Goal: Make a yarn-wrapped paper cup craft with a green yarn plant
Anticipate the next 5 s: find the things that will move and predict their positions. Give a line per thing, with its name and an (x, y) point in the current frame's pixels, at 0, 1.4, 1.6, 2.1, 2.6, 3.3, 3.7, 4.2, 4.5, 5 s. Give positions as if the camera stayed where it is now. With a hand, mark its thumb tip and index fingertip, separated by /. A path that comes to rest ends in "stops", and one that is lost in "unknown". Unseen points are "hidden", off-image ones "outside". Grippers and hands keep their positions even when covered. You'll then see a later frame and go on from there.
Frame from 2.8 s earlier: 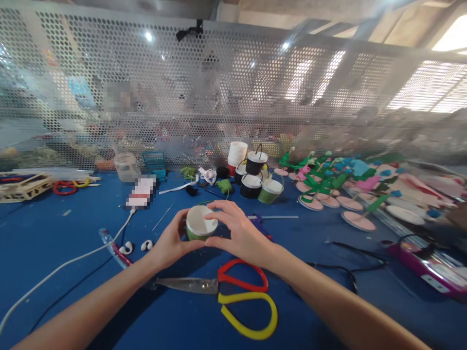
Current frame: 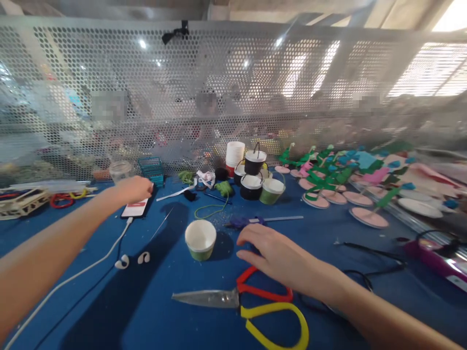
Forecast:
paper cup wrapped in green yarn: (201, 240) (201, 240) (201, 240) (201, 240) (201, 240) (188, 233) (183, 269) stops
thin metal wire: (161, 223) (175, 185) (185, 163) (200, 213) (219, 229) (218, 227) (207, 217) (209, 214) (207, 281) (207, 296)
left hand: (149, 194)/(150, 195) (122, 168)/(124, 163) (113, 172)/(124, 170) (158, 221)/(168, 223) (191, 249)/(175, 212) (196, 247)/(174, 206) (150, 210)/(165, 206) (139, 207)/(146, 204) (193, 274)/(193, 269) (206, 280)/(202, 278)
right hand: (239, 249)/(237, 247) (222, 216)/(220, 222) (218, 217)/(217, 236) (256, 224)/(245, 218) (275, 215)/(264, 212) (266, 217)/(258, 218) (263, 214)/(257, 215) (267, 208)/(265, 210) (217, 264)/(215, 261) (204, 292)/(208, 286)

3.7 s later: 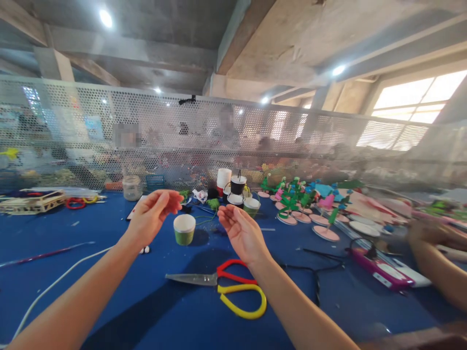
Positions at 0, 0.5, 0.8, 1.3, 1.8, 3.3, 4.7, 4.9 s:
thin metal wire: (201, 208) (202, 209) (197, 253) (196, 269) (197, 273) (214, 313) (212, 287) (202, 269)
left hand: (172, 191)/(178, 193) (159, 197)/(165, 194) (189, 236)/(189, 238) (197, 246)/(194, 248) (200, 250)/(198, 253) (199, 262)/(200, 258) (197, 255)/(194, 254) (195, 247)/(191, 248)
right hand: (234, 205)/(231, 207) (236, 200)/(236, 205) (204, 231)/(203, 232) (195, 255)/(198, 255) (194, 259)/(199, 262) (195, 266)/(200, 268) (193, 261)/(197, 264) (191, 265)/(194, 258)

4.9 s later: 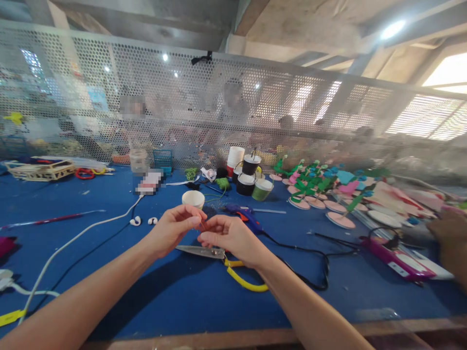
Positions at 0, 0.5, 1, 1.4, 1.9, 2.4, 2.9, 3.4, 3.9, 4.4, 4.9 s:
thin metal wire: (208, 241) (198, 224) (198, 219) (197, 219) (194, 218) (193, 217) (193, 217) (192, 217) (196, 215) (189, 208) (189, 209)
left hand: (203, 220)/(199, 221) (190, 202)/(186, 204) (186, 197)/(181, 201) (185, 196)/(180, 200) (181, 195)/(177, 197) (180, 193)/(175, 195) (179, 192)/(173, 195) (179, 192)/(175, 193) (202, 216)/(200, 211) (202, 216)/(196, 216) (200, 215)/(194, 214)
right hand: (198, 237)/(201, 231) (206, 224)/(199, 237) (203, 224)/(203, 233) (201, 229)/(204, 235) (199, 228)/(204, 234) (199, 227)/(204, 235) (198, 229)/(204, 235) (197, 228)/(205, 233) (203, 226)/(208, 230) (205, 222)/(199, 231) (205, 228)/(205, 236)

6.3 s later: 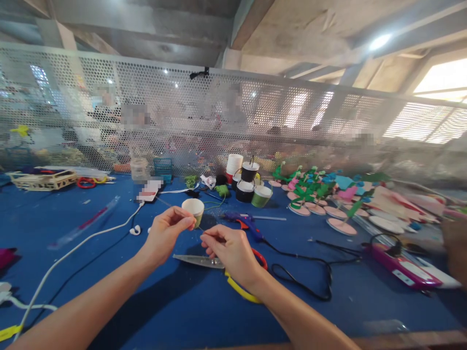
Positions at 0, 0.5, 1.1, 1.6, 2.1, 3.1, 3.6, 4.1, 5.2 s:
thin metal wire: (190, 226) (188, 223) (188, 221) (188, 221) (189, 220) (188, 223) (189, 223) (189, 222) (204, 239)
blue-handled pliers: hidden hidden hidden hidden hidden hidden hidden (211, 156) (231, 214)
left hand: (195, 219)/(191, 219) (191, 215)/(187, 217) (192, 216)/(188, 217) (193, 217)/(188, 218) (193, 216)/(189, 218) (192, 225)/(195, 232) (193, 226)/(193, 234) (193, 223)/(191, 231) (212, 241)/(211, 252)
right hand: (202, 235)/(200, 240) (200, 236)/(200, 235) (201, 234)/(202, 238) (204, 235)/(202, 242) (206, 235)/(204, 244) (203, 196)/(205, 192) (205, 186)/(207, 183) (212, 163)/(210, 161) (226, 221)/(215, 213)

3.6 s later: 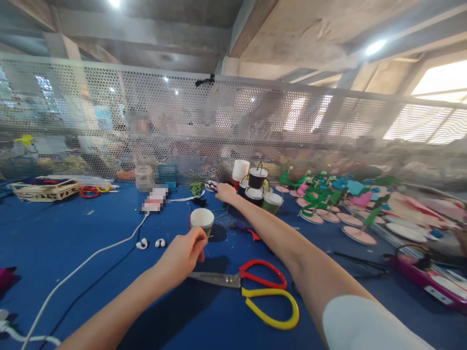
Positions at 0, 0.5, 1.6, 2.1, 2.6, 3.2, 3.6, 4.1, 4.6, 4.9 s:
thin metal wire: (201, 236) (201, 235) (220, 255) (217, 239) (212, 234) stops
blue-handled pliers: hidden (219, 163) (251, 228) (240, 238) (231, 242) stops
left hand: (206, 239)/(206, 248) (206, 236)/(204, 246) (230, 258)/(227, 269) (219, 238)/(221, 252) (221, 239)/(225, 247) (217, 240)/(225, 242) (217, 238)/(226, 241) (218, 240)/(226, 245) (216, 237)/(220, 242) (216, 238)/(220, 241)
right hand: (212, 193)/(214, 189) (221, 169)/(219, 168) (247, 237)/(232, 226) (234, 254)/(228, 230) (227, 256)/(226, 234) (225, 257)/(226, 236) stops

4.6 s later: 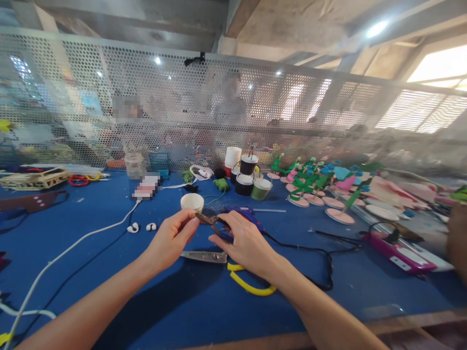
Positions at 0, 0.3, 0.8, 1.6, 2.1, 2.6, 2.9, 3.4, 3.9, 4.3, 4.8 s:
thin metal wire: (197, 215) (197, 215) (197, 214) (198, 216) (198, 215) (195, 224) (178, 255) (195, 220) (196, 220) (183, 243) (178, 255)
left hand: (200, 219)/(206, 223) (201, 219)/(206, 222) (200, 220)/(203, 226) (201, 220)/(202, 227) (201, 220)/(202, 228) (199, 224)/(201, 230) (197, 229)/(198, 232) (200, 225)/(196, 226) (200, 225)/(197, 227) (198, 222)/(197, 228) (204, 225)/(201, 226)
right hand: (211, 236)/(213, 220) (210, 237)/(213, 221) (210, 237)/(212, 223) (211, 237)/(213, 226) (210, 237)/(212, 223) (212, 237)/(212, 229) (212, 242)/(211, 236) (211, 242)/(210, 226) (211, 242)/(210, 227) (211, 239)/(211, 232) (213, 239)/(211, 234)

